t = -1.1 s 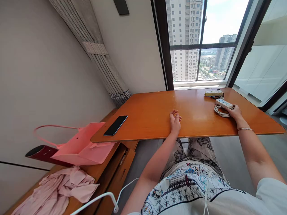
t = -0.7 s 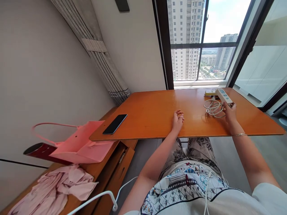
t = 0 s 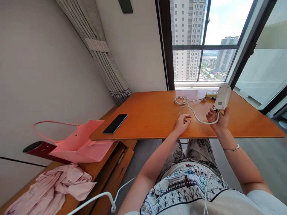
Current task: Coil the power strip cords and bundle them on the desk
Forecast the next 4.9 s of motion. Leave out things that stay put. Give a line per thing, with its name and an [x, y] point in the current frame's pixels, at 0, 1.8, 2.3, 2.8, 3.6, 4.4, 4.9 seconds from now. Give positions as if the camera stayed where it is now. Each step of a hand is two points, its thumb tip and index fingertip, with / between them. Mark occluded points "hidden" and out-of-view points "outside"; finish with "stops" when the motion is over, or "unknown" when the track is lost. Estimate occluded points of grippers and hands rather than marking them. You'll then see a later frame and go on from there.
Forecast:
white power strip with white cord: [223, 97] [249, 110] [264, 118] [254, 117] [254, 117] [259, 104] [252, 108]
left hand: [190, 119]/[190, 118] [155, 100]/[152, 101] [140, 92]/[140, 97] [146, 98]/[140, 93] [164, 117]/[168, 117] [166, 113]/[163, 106] [156, 114]/[159, 107]
right hand: [229, 104]/[216, 107] [254, 117]/[244, 115] [263, 125]/[256, 121] [255, 122]/[246, 120] [255, 122]/[247, 121] [248, 106]/[255, 110] [245, 112]/[261, 111]

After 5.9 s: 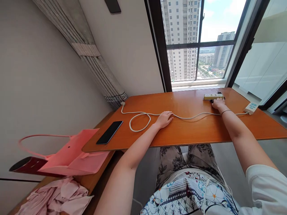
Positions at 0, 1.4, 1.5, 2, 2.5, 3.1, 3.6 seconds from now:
yellowish power strip with black cord: [213, 96] [203, 85] [219, 77] [244, 88] [229, 92] [211, 102] [198, 114]
left hand: [173, 118]/[173, 114] [186, 112]/[183, 112] [184, 108]/[178, 109] [183, 108]/[179, 109] [185, 117]/[187, 114] [180, 116]/[180, 118] [180, 122]/[181, 122]
right hand: [212, 103]/[214, 102] [202, 91]/[206, 86] [213, 85]/[217, 81] [239, 90]/[239, 91] [224, 96]/[225, 95] [210, 103]/[207, 105] [199, 110]/[195, 113]

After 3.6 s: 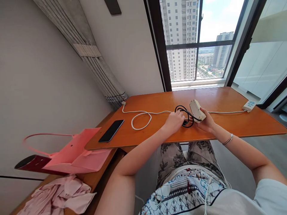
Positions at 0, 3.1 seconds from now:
yellowish power strip with black cord: [197, 111] [259, 111]
left hand: [180, 120]/[181, 120] [136, 109]/[133, 112]
right hand: [198, 108]/[194, 110] [203, 114]/[203, 109]

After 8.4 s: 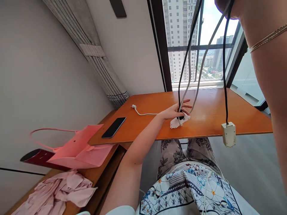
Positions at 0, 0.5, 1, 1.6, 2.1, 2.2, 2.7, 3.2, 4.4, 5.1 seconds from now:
white power strip with white cord: hidden [180, 121] [175, 124] [170, 121] [166, 119] [168, 119] hidden hidden [175, 121] [178, 123]
yellowish power strip with black cord: hidden [184, 137] [185, 135] [172, 129] [177, 122] [178, 122] [187, 124] [185, 129] [182, 130] [186, 137]
left hand: [187, 115]/[191, 100] [198, 115]/[200, 105] [189, 116]/[185, 116] [168, 93]/[167, 103] [165, 90]/[166, 99] [169, 89]/[169, 99] [175, 88]/[186, 105] [194, 111]/[188, 110] [185, 107]/[186, 100] [189, 110]/[188, 109]

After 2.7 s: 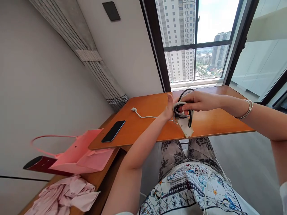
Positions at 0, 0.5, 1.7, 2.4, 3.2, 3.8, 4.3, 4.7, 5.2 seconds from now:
white power strip with white cord: hidden hidden [173, 122] [176, 124] [174, 124] hidden hidden hidden [188, 121]
yellowish power strip with black cord: [184, 125] [183, 130] [181, 131] [185, 138] [183, 135] [190, 133] [199, 132] [196, 129] [202, 123]
left hand: [171, 89]/[184, 105] [191, 111]/[186, 111] [183, 107]/[183, 100] [187, 111]/[186, 109] [187, 111]/[186, 107] [189, 106]/[185, 105] [192, 103]/[186, 89] [187, 93]/[189, 89] [184, 96]/[185, 92]
right hand: [180, 110]/[184, 113] [182, 80]/[185, 88] [192, 105]/[190, 96] [196, 114]/[189, 102] [194, 111]/[195, 101] [193, 101]/[191, 103] [188, 101]/[191, 105] [185, 95]/[187, 98] [191, 89]/[192, 94]

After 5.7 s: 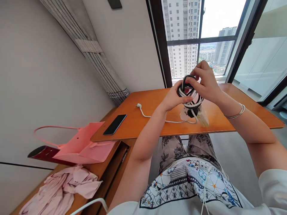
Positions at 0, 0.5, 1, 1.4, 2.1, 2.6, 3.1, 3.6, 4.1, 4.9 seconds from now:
white power strip with white cord: [186, 115] [183, 125] [185, 110] [187, 117] [170, 120] [173, 117] [168, 114] [169, 114] [170, 115] [160, 119]
yellowish power strip with black cord: [202, 116] [197, 132] [191, 111] [193, 119] [182, 123] [183, 119] [176, 114] [176, 113] [178, 114] [164, 118]
left hand: [192, 100]/[190, 83] [183, 101]/[195, 97] [163, 101]/[171, 93] [149, 116]/[142, 112] [166, 99]/[170, 96] [180, 112]/[176, 103] [172, 107]/[168, 97] [173, 110]/[168, 97] [172, 110]/[168, 97] [165, 114]/[160, 101]
right hand: [186, 78]/[190, 81] [179, 75]/[186, 77] [180, 52]/[188, 61] [176, 62]/[185, 68] [165, 74]/[172, 79] [172, 77]/[175, 79] [178, 107]/[177, 111] [171, 120]/[176, 105] [170, 113]/[174, 106] unknown

